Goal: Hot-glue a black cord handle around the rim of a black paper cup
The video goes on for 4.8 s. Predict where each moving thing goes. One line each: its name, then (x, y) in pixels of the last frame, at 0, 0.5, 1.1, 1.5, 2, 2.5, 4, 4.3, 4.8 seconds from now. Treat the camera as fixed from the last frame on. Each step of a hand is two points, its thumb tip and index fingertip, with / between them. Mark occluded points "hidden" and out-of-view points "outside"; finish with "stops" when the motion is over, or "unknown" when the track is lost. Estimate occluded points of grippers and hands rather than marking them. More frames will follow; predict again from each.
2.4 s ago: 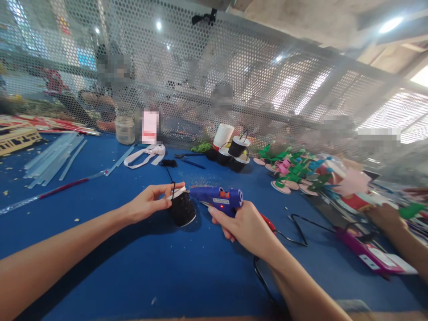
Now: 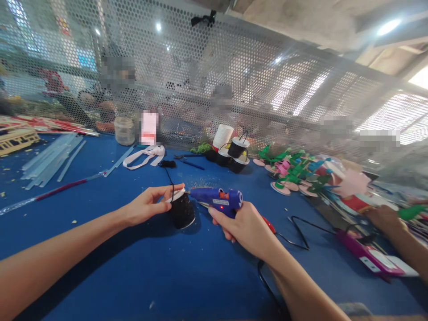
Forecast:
black paper cup: (181, 210) (181, 211) (181, 209) (179, 210) (178, 214) (179, 216) (181, 228) (179, 227) (176, 229)
blue hot glue gun: (221, 199) (217, 206) (219, 195) (224, 178) (206, 181) (211, 184) stops
black cord: (171, 181) (171, 182) (172, 181) (171, 182) (172, 182) (173, 182) (181, 191) (181, 191) (177, 190)
left hand: (176, 205)/(163, 206) (177, 205)/(163, 206) (177, 204)/(163, 205) (173, 208)/(165, 209) (172, 217)/(166, 219) (176, 215)/(170, 219) (184, 219)/(178, 219) (182, 216)/(177, 217) (183, 218)/(185, 214)
right hand: (210, 208)/(217, 224) (206, 216)/(212, 229) (210, 203)/(216, 220) (217, 183)/(220, 188) (203, 174)/(206, 184) (180, 189)/(178, 199) (190, 203)/(198, 211) (190, 204)/(198, 211) (187, 206)/(193, 214)

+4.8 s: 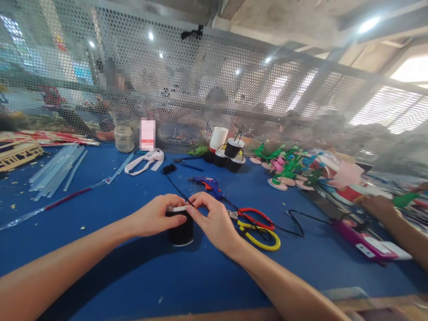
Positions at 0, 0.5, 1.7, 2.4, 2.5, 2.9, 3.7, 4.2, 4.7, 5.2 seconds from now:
black paper cup: (180, 228) (182, 220) (185, 207) stops
blue hot glue gun: (209, 185) (209, 185) (224, 176) (215, 204) (216, 204) (213, 209) (219, 202) (220, 201) (215, 209) (219, 201)
black cord: (179, 192) (178, 191) (172, 185) stops
left hand: (186, 218)/(187, 214) (185, 212)/(187, 207) (180, 203)/(172, 206) (179, 200)/(169, 204) (179, 200)/(169, 205) (179, 201)/(169, 205) stops
right hand: (189, 206)/(195, 213) (190, 201)/(194, 208) (215, 188)/(215, 189) (204, 216)/(213, 224) (204, 216)/(213, 224) (205, 217)/(211, 226) (207, 214)/(215, 223) (209, 213)/(217, 224) (205, 219)/(212, 229) (208, 212)/(217, 223)

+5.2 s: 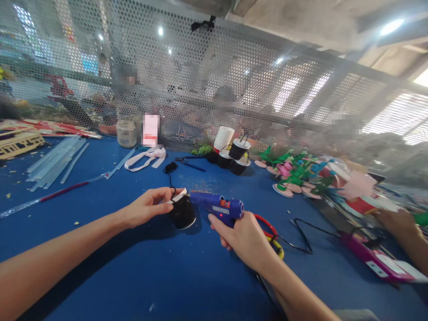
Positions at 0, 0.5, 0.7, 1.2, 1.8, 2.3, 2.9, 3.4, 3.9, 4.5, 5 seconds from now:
black paper cup: (183, 210) (182, 211) (183, 211) (183, 210) (183, 210) (184, 209) (184, 209) (184, 209) (184, 213) (185, 216) (186, 220)
blue hot glue gun: (221, 206) (216, 213) (219, 211) (220, 209) (222, 205) (221, 200) (221, 203) (229, 182) (209, 179) (224, 184) (224, 184)
black cord: (171, 184) (172, 183) (171, 183) (172, 183) (171, 184) (173, 183) (174, 182) (174, 182) (174, 184) (176, 181) (186, 184)
left hand: (177, 204)/(164, 206) (177, 205)/(165, 206) (176, 204)/(165, 207) (177, 205)/(165, 207) (176, 206)/(164, 207) (176, 205)/(165, 206) (177, 205)/(166, 206) (176, 206)/(165, 206) (175, 213)/(166, 212) (178, 214)/(169, 215) (179, 209)/(170, 209)
right hand: (208, 215)/(216, 228) (205, 222)/(211, 232) (207, 220)/(213, 230) (207, 219)/(213, 229) (209, 214)/(216, 228) (210, 211)/(216, 225) (210, 215)/(215, 228) (219, 193)/(223, 197) (210, 177)/(210, 182) (181, 187)/(179, 198) (197, 190)/(199, 199)

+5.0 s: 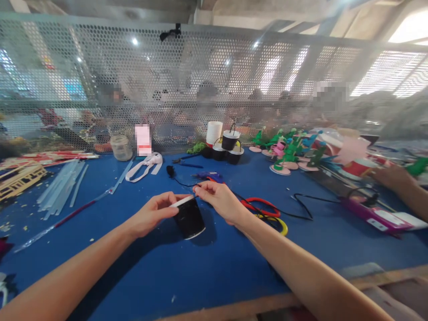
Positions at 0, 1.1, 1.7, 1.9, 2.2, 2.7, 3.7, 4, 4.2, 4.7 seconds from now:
black paper cup: (189, 218) (187, 220) (186, 222) (185, 223) (189, 217) (190, 210) (188, 207) (187, 220) (188, 208) (189, 211)
black cord: (184, 185) (184, 189) (183, 188) (181, 189) (181, 187) (178, 186) (176, 184) (172, 173) (174, 184) (176, 188)
left hand: (181, 209)/(173, 211) (186, 212)/(186, 206) (186, 213)/(185, 211) (188, 209)/(187, 212) (190, 206)/(184, 211) (185, 207)/(177, 210) (181, 201)/(174, 205) (177, 200)/(177, 202) (182, 202)/(174, 207) (182, 209)/(172, 211)
right hand: (195, 188)/(199, 196) (191, 196)/(196, 201) (190, 200)/(195, 204) (189, 201)/(194, 206) (190, 199)/(196, 203) (206, 175)/(204, 185) (131, 300)/(148, 290) (132, 189)/(119, 176) (181, 166)/(184, 171) (212, 179)/(215, 173)

